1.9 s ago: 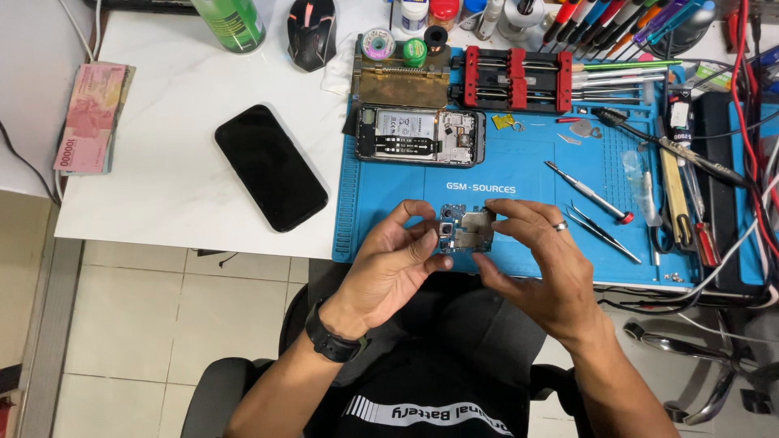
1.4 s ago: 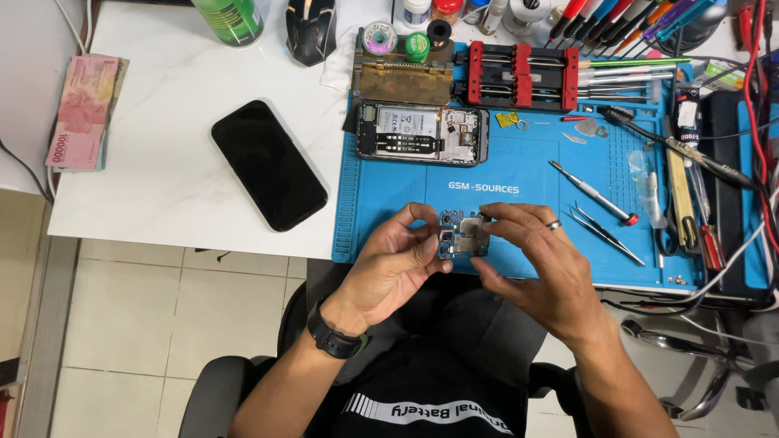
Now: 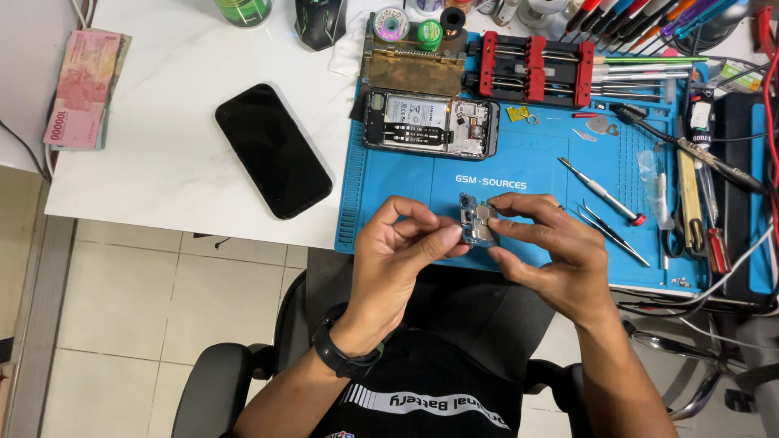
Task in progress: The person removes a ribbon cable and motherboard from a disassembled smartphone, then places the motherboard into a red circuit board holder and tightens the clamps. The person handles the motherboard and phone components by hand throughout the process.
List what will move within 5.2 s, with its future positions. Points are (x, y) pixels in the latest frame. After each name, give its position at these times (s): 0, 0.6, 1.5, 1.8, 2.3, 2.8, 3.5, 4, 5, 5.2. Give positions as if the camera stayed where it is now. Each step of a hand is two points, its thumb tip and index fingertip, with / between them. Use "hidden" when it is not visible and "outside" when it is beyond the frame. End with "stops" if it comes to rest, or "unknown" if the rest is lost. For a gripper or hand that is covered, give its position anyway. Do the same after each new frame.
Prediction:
blue phone motherboard: (477, 221) (465, 215) (467, 221) (476, 227) (473, 222) (462, 212) (462, 211) (487, 190) (503, 187) (500, 189)
left hand: (456, 229)/(433, 222) (439, 224)/(412, 213) (452, 234)/(424, 213) (465, 237)/(432, 218) (461, 233)/(429, 218) (435, 222)/(404, 209) (433, 216)/(402, 203) (417, 108)/(405, 94) (467, 190)/(471, 183) (466, 204)/(472, 192)
right hand: (483, 250)/(491, 225) (479, 235)/(478, 221) (475, 242)/(475, 224) (490, 254)/(486, 230) (480, 253)/(486, 225) (472, 229)/(470, 214) (471, 228)/(474, 217) (497, 211)/(503, 196) (509, 207)/(518, 190) (503, 210)/(512, 191)

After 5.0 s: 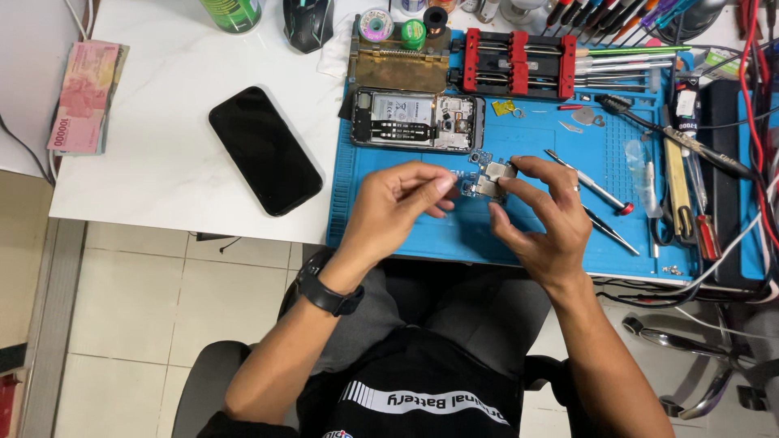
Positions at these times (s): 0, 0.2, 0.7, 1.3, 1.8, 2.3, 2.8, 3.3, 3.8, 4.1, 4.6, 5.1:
blue phone motherboard: (486, 178) (482, 180) (452, 200) (455, 199) (458, 200) (461, 198) (459, 199) (454, 196) (462, 198) (463, 197) (457, 199) (438, 196)
left hand: (448, 181)/(454, 175) (448, 195)/(455, 184) (430, 211)/(446, 196) (425, 205)/(449, 201) (414, 210)/(448, 194) (420, 214)/(450, 193) (427, 211)/(447, 204) (425, 209)/(447, 212) (415, 209)/(451, 188) (416, 218)/(449, 196) (413, 223)/(443, 191) (408, 199)/(406, 191)
right hand: (493, 197)/(500, 180) (487, 201)/(494, 181) (463, 220)/(459, 201) (464, 219)/(460, 202) (462, 218)/(460, 202) (461, 217)/(459, 201) (462, 217)/(459, 202) (461, 216)/(460, 202) (461, 216)/(460, 201) (462, 215)/(460, 202) (461, 216)/(459, 201) (444, 195)/(439, 192)

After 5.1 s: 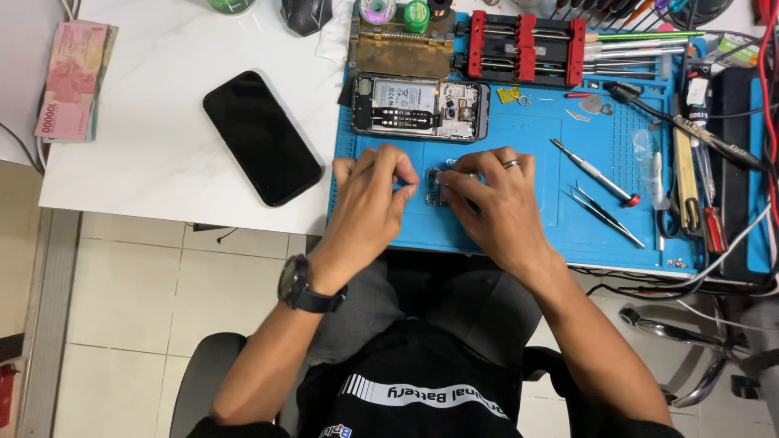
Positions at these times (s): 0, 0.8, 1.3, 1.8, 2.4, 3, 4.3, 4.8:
blue phone motherboard: (443, 186) (434, 190) (441, 190) (448, 191) (386, 161) (397, 179) (378, 171) (381, 179)
left hand: (412, 190)/(411, 181) (409, 203)/(413, 155) (421, 223)/(402, 136) (435, 211)/(407, 125) (375, 197)/(387, 165) (398, 213)/(365, 167) (378, 209)/(314, 182) (376, 218)/(323, 194)
right hand: (448, 185)/(444, 182) (441, 188)/(442, 185) (426, 186)/(435, 186) (457, 129)/(470, 121) (440, 190)/(439, 177) (415, 176)/(409, 175) (466, 117)/(467, 112) (470, 104)/(466, 95)

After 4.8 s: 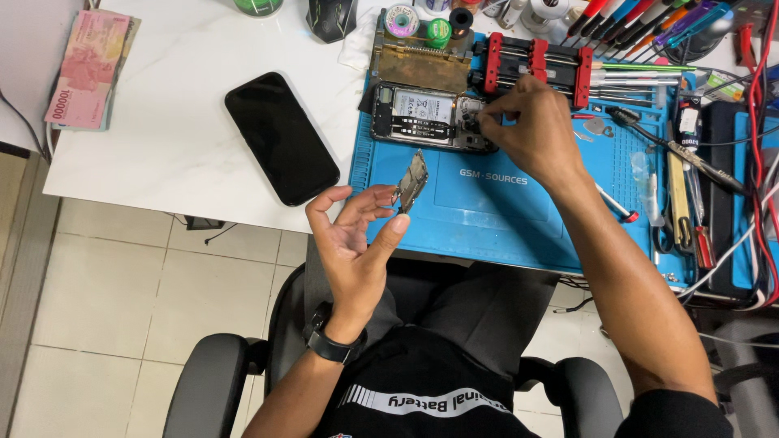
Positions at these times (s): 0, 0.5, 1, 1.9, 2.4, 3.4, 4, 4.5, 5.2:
blue phone motherboard: (411, 183) (481, 239) (512, 268) (523, 266) (552, 276) (529, 233) (517, 210) (508, 220) (518, 235)
left hand: (403, 220)/(353, 195) (459, 273)/(421, 215) (489, 304)/(442, 226) (535, 284)/(518, 228) (547, 302)/(548, 254) (530, 257)/(488, 194) (511, 237)/(499, 156) (511, 255)/(502, 173) (517, 274)/(502, 190)
right hand: (486, 119)/(482, 109) (504, 280)/(515, 190) (507, 304)/(524, 236) (570, 334)/(570, 262) (590, 302)/(556, 284) (568, 250)/(543, 255) (553, 230)/(535, 234) (501, 268)/(538, 202) (518, 276)/(556, 210)

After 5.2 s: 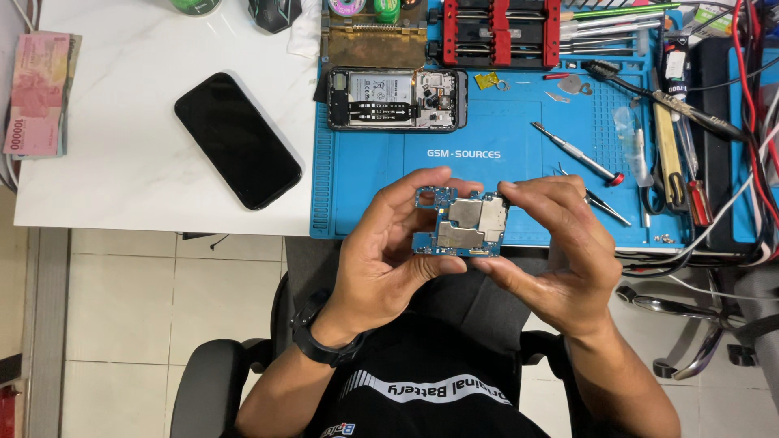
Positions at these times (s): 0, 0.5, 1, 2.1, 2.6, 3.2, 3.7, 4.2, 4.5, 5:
blue phone motherboard: (461, 223) (420, 185) (412, 183) (361, 216) (379, 207) (388, 195) stops
red circuit board holder: (500, 33) (500, 33) (485, 31) (451, 205) stops
opened phone frame with battery: (397, 99) (397, 99) (397, 99) (397, 99) (393, 101) (393, 99) (392, 100) (269, 146) (258, 145) (252, 143)
black smartphone: (237, 141) (237, 141) (237, 141) (237, 141) (237, 141) (237, 141) (204, 128) (125, 134) stops
left hand: (463, 264)/(443, 176) (425, 208)/(406, 159) (397, 208)/(363, 121) (350, 250)/(292, 167) (369, 237)/(319, 163) (377, 220)/(353, 165) (247, 172)/(163, 125) (263, 205)/(183, 107) (269, 191)/(173, 122) (293, 168)/(200, 171)
right hand: (474, 264)/(508, 189) (484, 141)/(493, 84) (489, 76)/outside (491, 210)/(412, 219) (437, 134)/(435, 60) (432, 139)/(420, 48) (431, 144)/(414, 57) (315, 156)/(281, 107) (308, 141)/(268, 98) (451, 110)/(468, 69)

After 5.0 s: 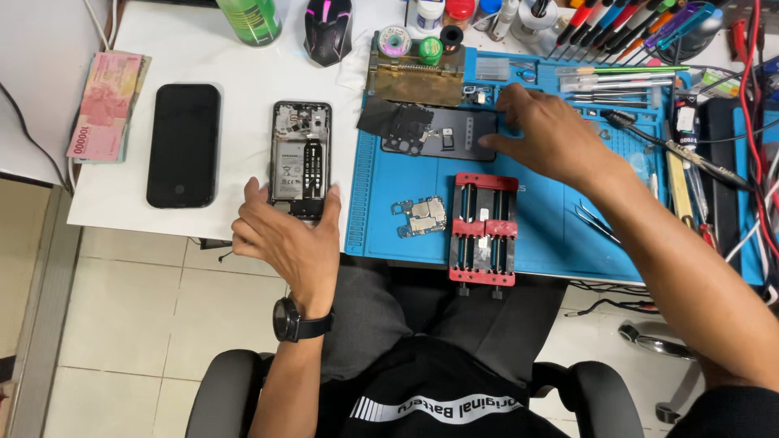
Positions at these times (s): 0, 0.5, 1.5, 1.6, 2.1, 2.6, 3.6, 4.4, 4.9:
blue phone motherboard: (421, 217) (421, 217) (421, 217) (421, 217) (421, 217) (421, 217) (434, 218) (483, 233) (482, 232)
red circuit board holder: (483, 230) (483, 230) (483, 230) (483, 230) (483, 230) (483, 230) (482, 212) stops
grey phone back cover with small parts: (438, 131) (442, 133) (450, 127) (451, 121) (444, 103) stops
left hand: (338, 185)/(257, 183) (348, 195)/(284, 161) (402, 158)/(381, 124) (404, 153)/(382, 119) (400, 128)/(385, 98) (403, 158)/(390, 127) (426, 250)/(379, 172) (476, 258)/(461, 202) (477, 275)/(437, 241)
right hand: (484, 143)/(501, 108) (502, 147)/(511, 109) (509, 118)/(512, 101) (508, 111)/(512, 95) (496, 95)/(502, 80) (560, 96)/(554, 97) (476, 277)/(525, 222) (514, 256)/(514, 242) (496, 276)/(505, 277)

